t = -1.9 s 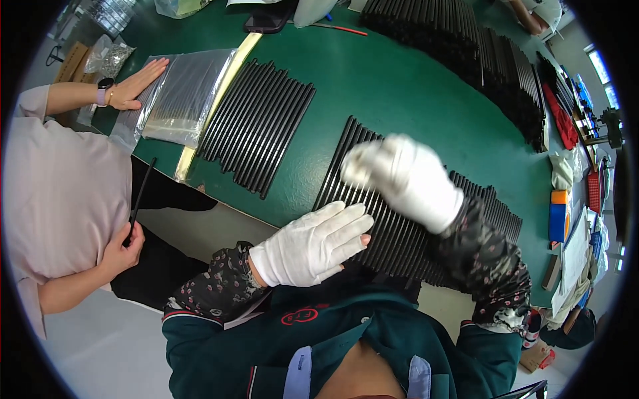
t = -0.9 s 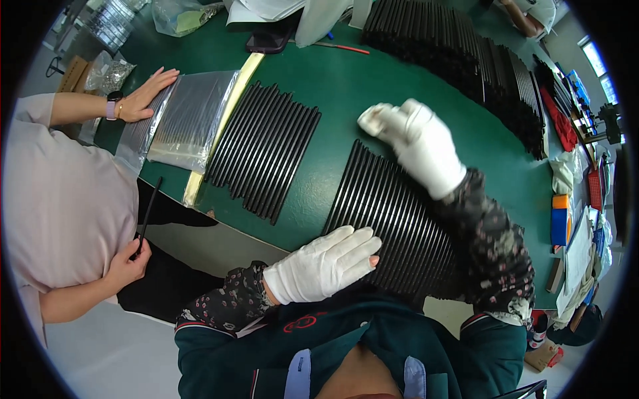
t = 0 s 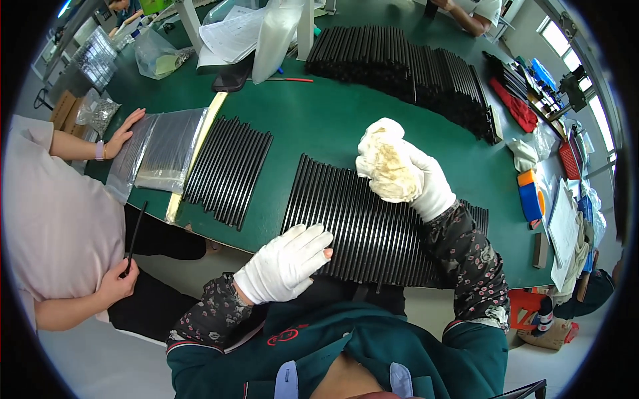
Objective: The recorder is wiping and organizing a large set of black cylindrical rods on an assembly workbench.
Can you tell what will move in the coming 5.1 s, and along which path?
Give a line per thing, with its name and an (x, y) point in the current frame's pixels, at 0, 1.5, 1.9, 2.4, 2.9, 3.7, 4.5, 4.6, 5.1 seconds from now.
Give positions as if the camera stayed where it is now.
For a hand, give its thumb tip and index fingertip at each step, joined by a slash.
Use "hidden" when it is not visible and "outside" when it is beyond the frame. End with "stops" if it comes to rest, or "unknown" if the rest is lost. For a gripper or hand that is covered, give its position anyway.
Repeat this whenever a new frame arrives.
stained white cloth: (389, 163) (333, 203) (416, 173) (331, 268) (313, 295) (286, 262) (305, 226) (315, 246) (320, 302)
row of black rods: (374, 224) (372, 225) (389, 230) (382, 221) (382, 223) hidden (376, 216) (378, 214) (375, 222)
left hand: (313, 272)/(326, 254) (346, 303)/(382, 276) (342, 248)/(384, 217) (351, 212)/(373, 184) (355, 211)/(377, 184) unknown
right hand: (402, 142)/(369, 137) (354, 191)/(347, 184) (417, 178)/(415, 162) (354, 269)/(347, 264) (329, 287)/(322, 278) (304, 266)/(292, 258) (317, 265)/(310, 256) (331, 257)/(321, 249) (342, 311)/(332, 299)

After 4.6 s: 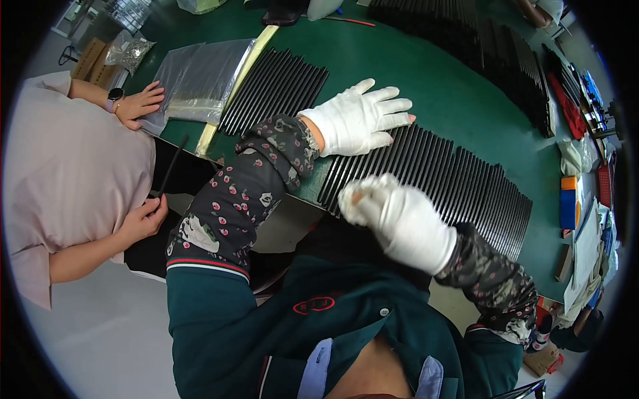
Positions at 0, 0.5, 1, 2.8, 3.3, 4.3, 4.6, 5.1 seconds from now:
stained white cloth: (357, 199) (352, 261) (355, 195) (485, 210) (371, 277) (496, 206) (475, 201) (408, 199)
row of black rods: (424, 178) (421, 185) (418, 180) (427, 191) (428, 197) (425, 199) (425, 200) (422, 193)
left hand: (385, 141)/(409, 115) (383, 187)/(420, 160) (383, 160)/(412, 138) (389, 225)/(421, 171) (427, 179)/(455, 156) (428, 205)/(459, 178) (429, 178)/(460, 153) (430, 181)/(455, 160)
right hand: (373, 214)/(364, 203) (373, 275)/(366, 260) (371, 214)/(361, 196) (483, 227)/(488, 201) (391, 285)/(386, 274) (498, 221)/(504, 198) (476, 220)/(483, 196) (424, 222)/(416, 204)

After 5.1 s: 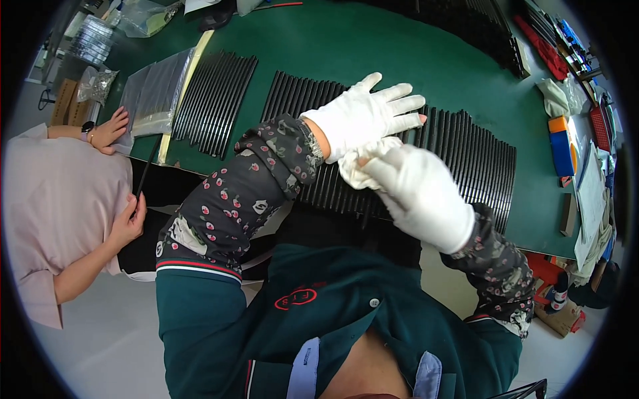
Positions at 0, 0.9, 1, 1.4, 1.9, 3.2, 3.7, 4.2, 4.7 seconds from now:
stained white cloth: (359, 166) (499, 165) (497, 171) (411, 162) (372, 265) (386, 240) (397, 212) (497, 178) (488, 165)
row of black rods: (387, 160) (391, 158) (391, 161) (384, 165) (387, 165) (390, 167) (389, 164) (400, 167) (398, 168)
left hand: (393, 146)/(418, 118) (452, 200)/(476, 167) (437, 194)/(466, 162) (426, 145)/(450, 116) (429, 144)/(448, 117) (432, 149)/(452, 115) (428, 146)/(447, 111) (462, 180)/(484, 149) (456, 157)/(481, 136)
right hand: (384, 188)/(368, 169) (501, 186)/(503, 158) (497, 190)/(501, 164) (416, 173)/(413, 162) (376, 268)/(369, 262) (406, 249)/(394, 248) (412, 226)/(402, 212) (520, 173)/(495, 142) (491, 180)/(492, 155)

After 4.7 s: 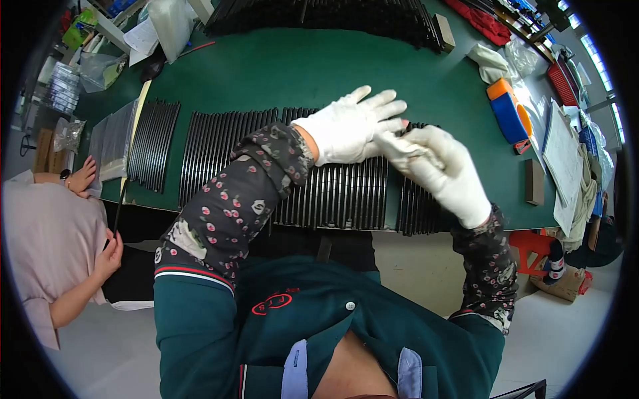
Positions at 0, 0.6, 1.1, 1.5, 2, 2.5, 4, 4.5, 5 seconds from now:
stained white cloth: (399, 150) (337, 272) (448, 169) (465, 168) (379, 251) (394, 187) (396, 120) (391, 104) (394, 121)
row of black rods: (318, 175) (314, 176) (314, 176) (316, 173) (306, 172) stops
left hand: (377, 150)/(401, 122) (384, 155)/(403, 126) (388, 156)/(410, 124) (394, 196)/(422, 166) (410, 161)/(428, 139) (409, 164)/(430, 139) (389, 270)/(425, 249) (392, 274)/(430, 248) (397, 267)/(431, 249)
right hand: (406, 165)/(402, 138) (358, 269)/(344, 266) (464, 182)/(455, 163) (477, 170)/(473, 150) (403, 252)/(389, 248) (404, 198)/(397, 191) (401, 128)/(400, 124) (396, 109)/(395, 97) (401, 123)/(396, 116)

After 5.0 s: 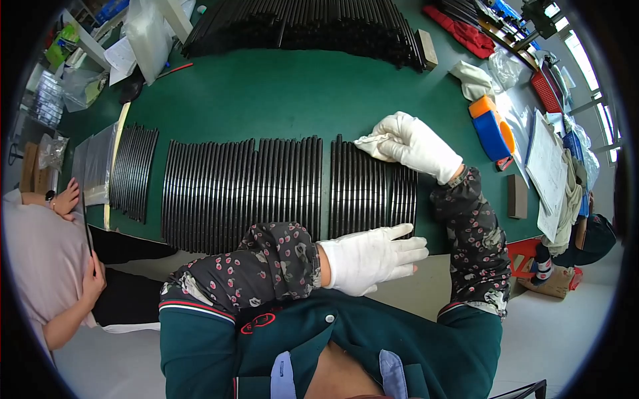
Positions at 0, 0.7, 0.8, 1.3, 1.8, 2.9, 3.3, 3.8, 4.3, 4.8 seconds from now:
stained white cloth: (373, 145) (322, 161) (348, 124) (342, 119) (289, 250) (293, 168) (241, 196) (236, 161) (231, 162) (206, 206)
row of black rods: (288, 195) (285, 195) (283, 192) (283, 196) (281, 200) (270, 194) (271, 197) (275, 196) (272, 194) (269, 196)
left hand: (379, 288)/(413, 269) (388, 285)/(412, 267) (384, 281)/(412, 266) (323, 289)/(352, 265) (332, 294)/(353, 264) (281, 281)/(299, 246) (293, 283)/(315, 264) (301, 282)/(315, 267) (281, 283)/(294, 268) (262, 275)/(273, 263)
right hand: (381, 146)/(375, 139) (328, 165)/(330, 157) (350, 132)/(350, 121) (348, 125)/(349, 114) (298, 233)/(301, 227) (305, 169)/(300, 158) (257, 189)/(246, 189) (231, 170)/(245, 157) (238, 166)/(231, 157) (214, 207)/(211, 199)

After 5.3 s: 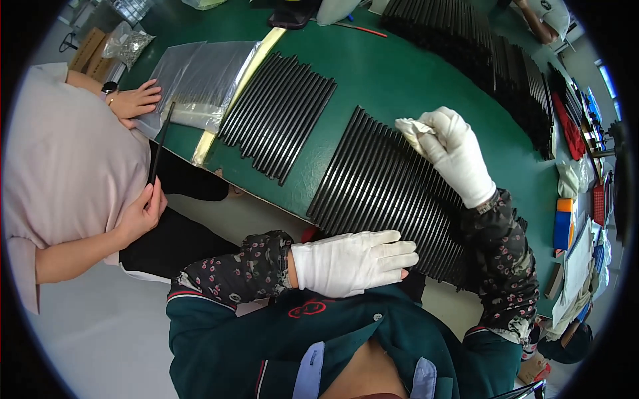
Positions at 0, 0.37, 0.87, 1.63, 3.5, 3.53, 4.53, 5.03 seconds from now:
stained white cloth: (412, 133) (319, 209) (345, 154) (391, 66) (428, 94) (431, 98) (342, 195) (433, 126)
single black rod: (332, 163) (332, 163) (332, 163) (363, 106) (342, 155) (342, 155) hidden hidden
left hand: (383, 284)/(399, 270) (330, 273)/(364, 247) (333, 278)/(370, 247) (328, 239)/(339, 208) (335, 232)/(341, 226) (336, 236)/(343, 228) (344, 259)/(369, 242) (332, 261)/(376, 240)
right hand: (419, 138)/(419, 127) (334, 202)/(336, 193) (350, 155)/(354, 145) (387, 72)/(386, 68) (420, 96)/(424, 96) (423, 101)/(428, 100) (361, 191)/(358, 189) (438, 135)/(437, 126)

